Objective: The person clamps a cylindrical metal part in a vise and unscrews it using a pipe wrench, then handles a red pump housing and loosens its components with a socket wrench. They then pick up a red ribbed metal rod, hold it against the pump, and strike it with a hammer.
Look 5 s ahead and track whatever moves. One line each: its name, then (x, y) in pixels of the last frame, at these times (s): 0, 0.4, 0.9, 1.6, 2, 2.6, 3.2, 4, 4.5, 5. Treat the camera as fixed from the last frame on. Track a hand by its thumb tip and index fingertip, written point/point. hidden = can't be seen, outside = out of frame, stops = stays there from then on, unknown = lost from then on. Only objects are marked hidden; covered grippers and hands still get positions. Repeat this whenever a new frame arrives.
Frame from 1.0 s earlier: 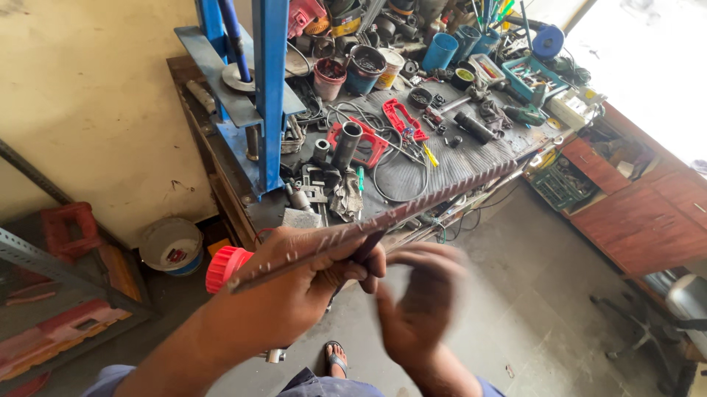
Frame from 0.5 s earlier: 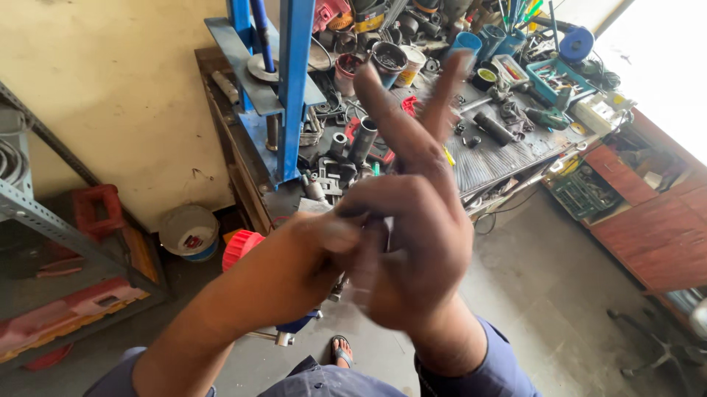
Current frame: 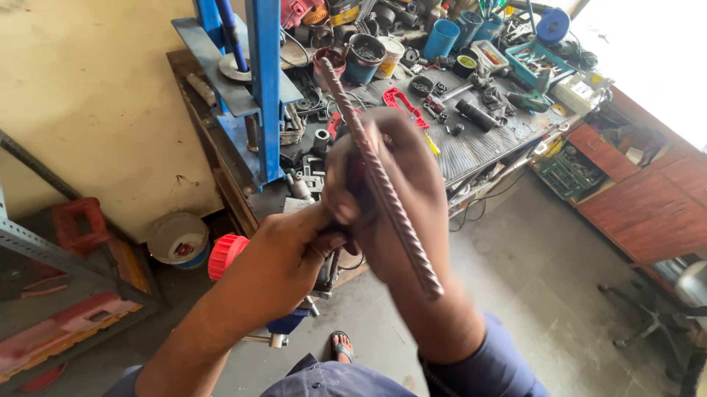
red ribbed T-handle socket wrench: (373, 182) (391, 175) (366, 189) (317, 213) (312, 183) (347, 144) (372, 96) (305, 119) (344, 123) (311, 112)
left hand: (335, 238)/(342, 225) (350, 257)/(350, 244) (354, 262)/(354, 249) (335, 265)/(325, 249) (337, 291)/(313, 291) (331, 274)/(321, 284) (303, 313)/(283, 309) (344, 220)/(324, 208) (356, 222)/(345, 219) (342, 215)/(336, 215)
right hand: (397, 139)/(358, 152) (408, 141)/(367, 163) (402, 172)/(377, 181) (321, 239)/(308, 180) (339, 200)/(302, 185) (380, 133)/(341, 136) (374, 101)/(338, 108) (365, 174)/(381, 151) (425, 45)/(369, 87) (368, 73)/(341, 142)

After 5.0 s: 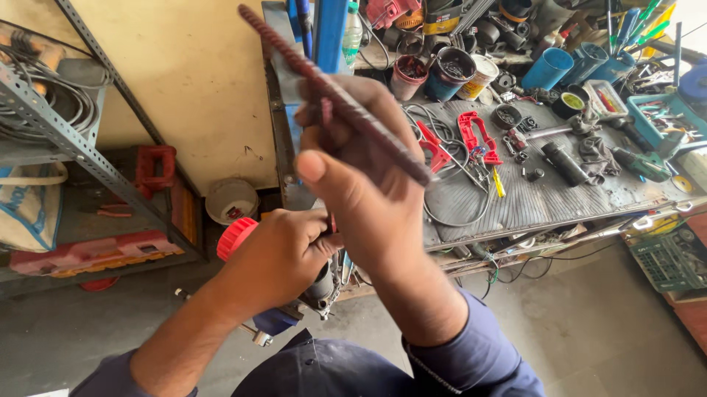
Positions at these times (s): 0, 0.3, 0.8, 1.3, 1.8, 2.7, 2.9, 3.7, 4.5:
red ribbed T-handle socket wrench: (329, 121) (344, 142) (338, 121) (309, 124) (300, 118) (278, 126) (204, 186) (227, 216) (63, 257)
small metal bolt: hidden hidden hidden hidden hidden (327, 274) (332, 256) (407, 225) (413, 228)
left hand: (344, 240)/(341, 237) (349, 247)/(342, 242) (351, 251)/(341, 239) (342, 246)/(340, 237) (342, 241)/(337, 225) (336, 212)/(332, 210) (317, 231)/(326, 230) (287, 251)/(284, 230) (185, 259)/(180, 240)
right hand: (385, 92)/(337, 166) (352, 76)/(327, 124) (317, 176)/(321, 142) (315, 178)/(303, 131) (323, 173)/(288, 141) (327, 280)/(327, 265) (354, 252)/(347, 248) (409, 234)/(407, 231) (420, 226)/(426, 215)

